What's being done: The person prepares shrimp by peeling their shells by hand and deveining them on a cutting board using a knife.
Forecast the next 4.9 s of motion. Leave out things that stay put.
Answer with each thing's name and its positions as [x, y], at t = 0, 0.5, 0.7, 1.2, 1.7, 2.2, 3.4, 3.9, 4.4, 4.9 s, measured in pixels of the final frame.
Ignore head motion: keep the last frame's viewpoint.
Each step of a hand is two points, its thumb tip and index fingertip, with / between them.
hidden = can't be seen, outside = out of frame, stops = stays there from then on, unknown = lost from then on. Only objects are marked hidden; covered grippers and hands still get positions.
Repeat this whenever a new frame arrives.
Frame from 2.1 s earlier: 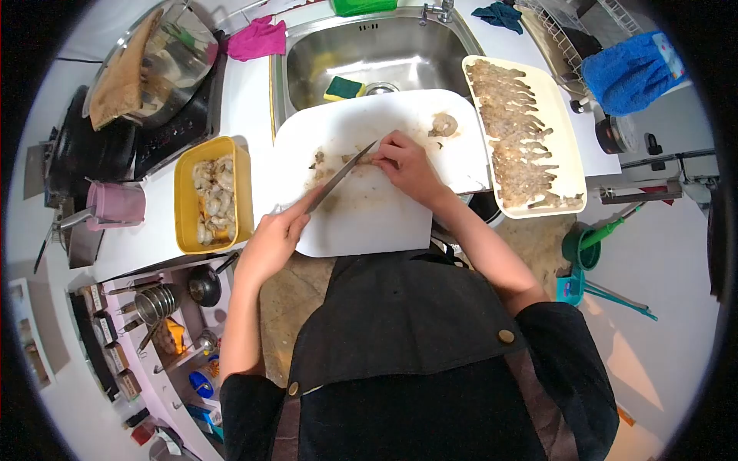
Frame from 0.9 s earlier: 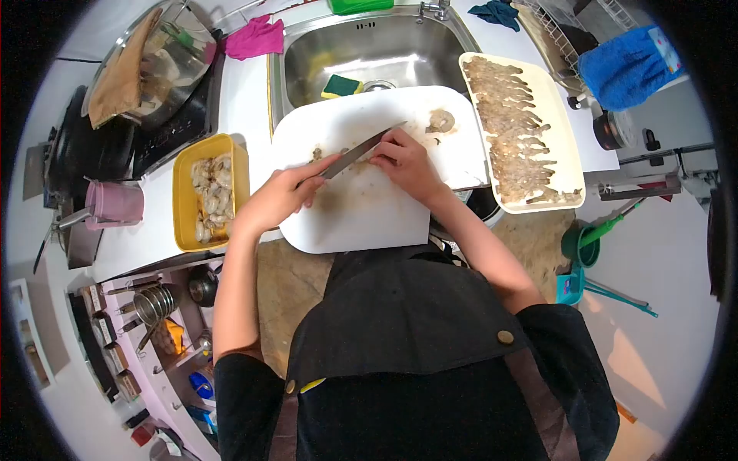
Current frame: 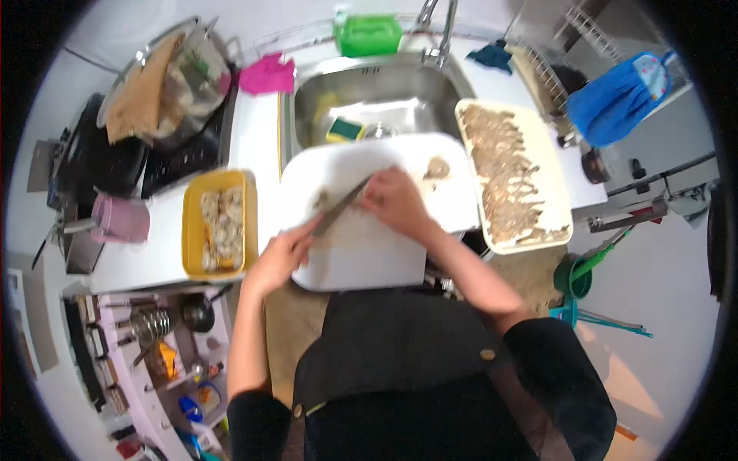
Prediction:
steel kitchen knife: [330, 217] [314, 214] [318, 214] [327, 204] [314, 206] [325, 178] stops
raw peeled shrimp: [362, 201] [375, 202] [375, 202] [375, 202] [375, 202] [379, 198] [381, 222] [364, 221] [352, 217] [345, 218]
left hand: [309, 244]/[321, 216] [300, 262]/[298, 232] [305, 260]/[302, 233] [319, 247]/[314, 225] [312, 236]/[311, 206] [348, 185]/[351, 177] [375, 223]/[373, 225] [358, 219]/[363, 216] [345, 220]/[349, 212] [338, 218]/[341, 214]
right hand: [364, 204]/[369, 198] [412, 61]/[415, 60] [412, 50]/[416, 36] [424, 74]/[426, 55] [415, 64]/[414, 45] [395, 195]/[396, 190] [384, 225]/[389, 220] [370, 227]/[367, 220] [363, 219]/[362, 216] [350, 224]/[346, 220]

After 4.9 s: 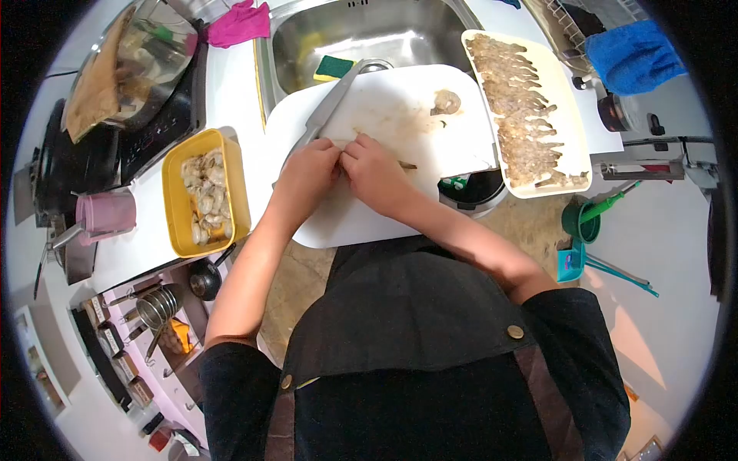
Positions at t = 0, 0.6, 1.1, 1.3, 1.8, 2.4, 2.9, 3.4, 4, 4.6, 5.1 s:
raw peeled shrimp: [344, 165] [332, 159] [323, 155] [323, 157] [354, 156] [366, 161] [325, 157] [334, 162] [326, 156] [378, 159] [368, 164]
left hand: [336, 166]/[338, 161] [322, 159]/[329, 151] [311, 154]/[316, 145] [316, 156]/[322, 150] [308, 161]/[321, 141] [307, 154]/[307, 155] [297, 166]/[296, 166] [296, 163]/[292, 158] [290, 182]/[287, 176] [345, 125]/[346, 117] [364, 169]/[367, 165]
right hand: [350, 171]/[345, 167] [338, 161]/[336, 159] [332, 153]/[332, 152] [330, 156]/[325, 155] [387, 155]/[387, 149] [425, 161]/[424, 158] [339, 156]/[342, 158] [304, 155]/[309, 158] [332, 148]/[332, 141] [403, 158]/[402, 153] [378, 171]/[380, 167]

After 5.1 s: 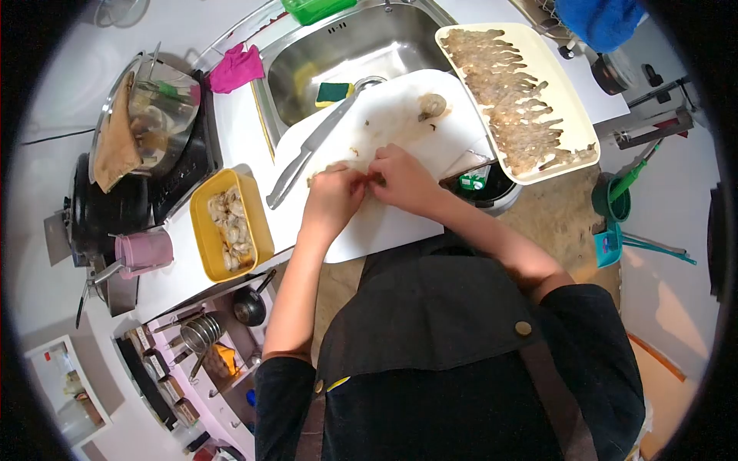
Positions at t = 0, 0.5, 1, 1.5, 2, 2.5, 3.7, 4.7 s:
raw peeled shrimp: [367, 179] [368, 173] [348, 167] [313, 179] [276, 199] [344, 179] [576, 149] [564, 154]
raw peeled shrimp: [431, 105] [431, 105] [431, 105] [431, 105] [431, 105] [431, 105] [431, 105] [385, 126]
left hand: [361, 184]/[363, 180] [361, 181]/[366, 175] [350, 173]/[349, 161] [276, 181]/[275, 174] [245, 207]/[241, 197] [289, 201]/[292, 189] [543, 152]/[541, 146] [299, 207]/[289, 183]
right hand: [375, 184]/[377, 180] [378, 181]/[378, 176] [350, 169]/[352, 161] [353, 157]/[353, 158] [292, 174]/[288, 192] [384, 162]/[374, 162] [585, 126]/[580, 118] [381, 122]/[383, 117]

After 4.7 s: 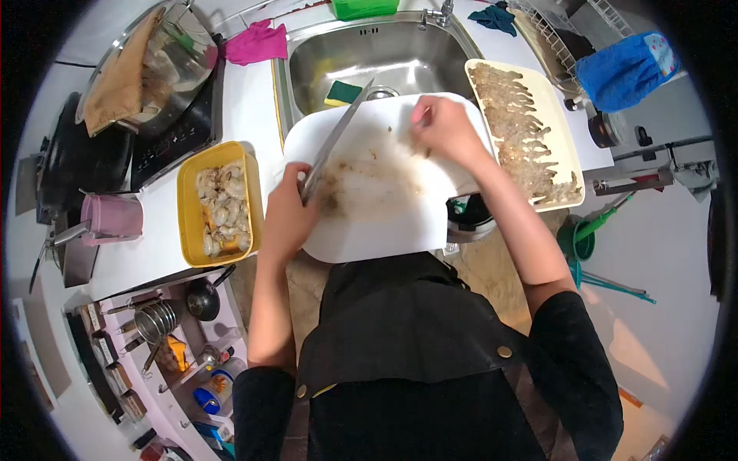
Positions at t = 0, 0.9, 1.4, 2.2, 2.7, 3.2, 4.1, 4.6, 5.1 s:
steel kitchen knife: [326, 152] [370, 204] [356, 206] [343, 216] [365, 193] [325, 166] [332, 153] stops
raw peeled shrimp: [420, 136] [398, 177] [392, 179] [391, 169] [399, 165] [391, 171] [406, 183] [404, 183] [398, 181]
left hand: [311, 198]/[305, 170] [359, 237]/[365, 203] [342, 237]/[349, 202] [323, 254]/[330, 219] [356, 212]/[365, 180] [311, 211]/[317, 179] [401, 186]/[401, 187] [398, 189]/[400, 184] [394, 188]/[395, 189]
right hand: [417, 131]/[418, 127] [401, 175]/[404, 171] [407, 176]/[410, 174] [406, 163]/[412, 164] [405, 164]/[412, 166] [400, 156]/[398, 156] [415, 187]/[416, 182] [410, 193]/[413, 185] [406, 192]/[402, 183]

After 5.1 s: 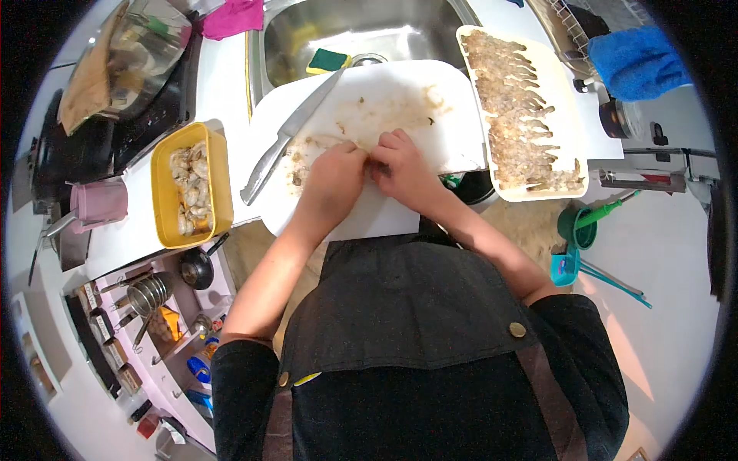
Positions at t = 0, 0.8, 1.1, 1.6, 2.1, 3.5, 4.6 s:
raw peeled shrimp: [368, 158] [388, 159] [355, 159] [344, 161] [332, 160] [313, 162] [344, 161]
left hand: [360, 166]/[361, 167] [375, 168]/[376, 165] [340, 156]/[342, 147] [338, 162]/[341, 158] [322, 163]/[328, 156] [299, 160]/[305, 156] [295, 174]/[299, 171]
right hand: [375, 171]/[371, 160] [390, 163]/[390, 154] [368, 159]/[367, 150] [352, 167]/[346, 160] [340, 163]/[340, 160] [319, 160]/[318, 161] [379, 142]/[379, 139]

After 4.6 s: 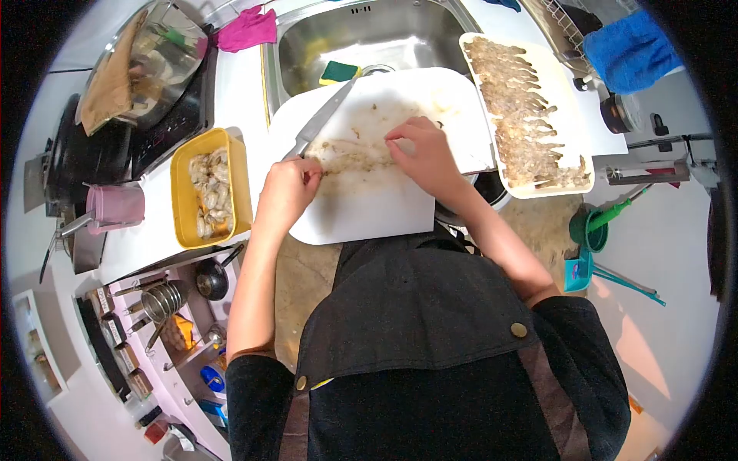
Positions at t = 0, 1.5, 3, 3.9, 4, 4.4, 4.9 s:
raw peeled shrimp: [360, 163] [328, 171] [335, 141] [523, 141] [543, 159] [563, 174] [554, 172]
left hand: [313, 176]/[317, 173] [308, 175]/[309, 172] [326, 154]/[326, 145] [508, 144]/[514, 135] [541, 155]/[545, 151] [558, 168]/[561, 167] [361, 122]/[364, 106]
right hand: [392, 144]/[392, 142] [340, 167]/[340, 164] [325, 145]/[319, 123] [557, 144]/[550, 136] [573, 154]/[568, 149] [593, 173]/[591, 172] [586, 134]/[579, 129]

